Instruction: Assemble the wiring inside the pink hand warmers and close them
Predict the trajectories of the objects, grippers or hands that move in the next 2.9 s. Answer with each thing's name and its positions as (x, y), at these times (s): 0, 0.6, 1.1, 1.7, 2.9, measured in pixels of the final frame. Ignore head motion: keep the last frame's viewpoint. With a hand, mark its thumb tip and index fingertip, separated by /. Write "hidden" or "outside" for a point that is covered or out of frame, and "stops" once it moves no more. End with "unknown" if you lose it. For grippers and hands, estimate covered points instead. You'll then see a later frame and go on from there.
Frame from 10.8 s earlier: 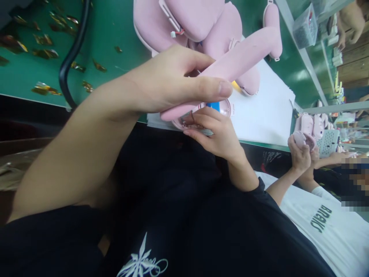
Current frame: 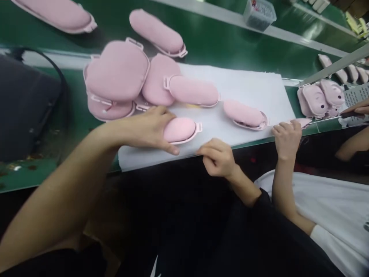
pink hand warmer cover: (174, 129) (165, 120) (157, 117) (143, 112) (77, 119)
pink hand warmer base with circuit board: (179, 142) (159, 144) (156, 145) (155, 145) (162, 145)
left hand: (179, 154)/(174, 126) (176, 135)/(159, 125) unknown
right hand: (204, 151)/(198, 151) (187, 138)/(190, 136) (146, 144)/(157, 145) (157, 138)/(161, 147) (168, 146)/(166, 151)

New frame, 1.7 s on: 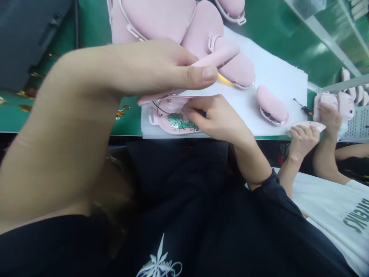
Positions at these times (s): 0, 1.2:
pink hand warmer cover: (193, 71) (106, 55)
pink hand warmer base with circuit board: (182, 116) (189, 119)
left hand: (223, 76)/(180, 93) outside/(149, 16)
right hand: (188, 109)/(187, 120) (197, 121)/(191, 126)

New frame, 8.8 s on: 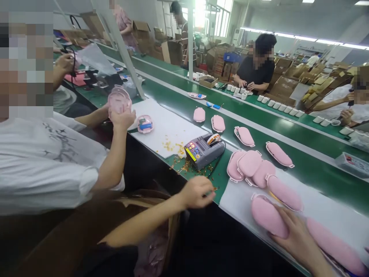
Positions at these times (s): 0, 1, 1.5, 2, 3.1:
pink hand warmer cover: (269, 215) (256, 205) (258, 197) (259, 189) (262, 189)
left hand: (217, 187)/(216, 176) (253, 217)/(250, 199) unknown
right hand: (273, 226)/(274, 202) (270, 244)/(286, 224) (268, 226)/(259, 217) (237, 208)/(237, 207) (258, 214)/(252, 207)

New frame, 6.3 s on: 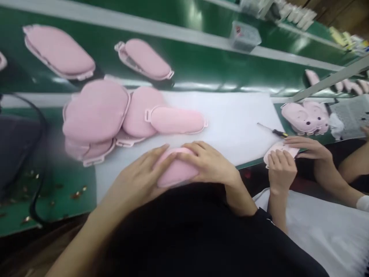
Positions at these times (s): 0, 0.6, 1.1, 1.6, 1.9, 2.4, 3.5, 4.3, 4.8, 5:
pink hand warmer cover: (176, 167) (160, 148) (158, 146) (155, 148) (155, 152) (158, 163) (158, 157) (162, 160) (150, 162) (151, 158)
pink hand warmer base with circuit board: (178, 183) (172, 169) (175, 164) (176, 164) (172, 168) (174, 173) (177, 170) (182, 168) (177, 163) (175, 164)
left hand: (173, 177)/(175, 151) (124, 171)/(152, 146) (122, 171)/(151, 148) (122, 173)/(150, 148) (125, 175)/(151, 148) (134, 186)/(151, 154) (141, 178)/(152, 151) (145, 178)/(154, 152) (123, 190)/(146, 152) (129, 183)/(147, 151)
right hand: (190, 176)/(176, 154) (187, 165)/(183, 161) (181, 143)/(175, 144) (177, 146)/(172, 144) (171, 164)/(164, 162) (171, 166)/(168, 165) (173, 165)/(173, 165) (179, 177)/(166, 173) (155, 177)/(160, 169) (150, 168)/(151, 167)

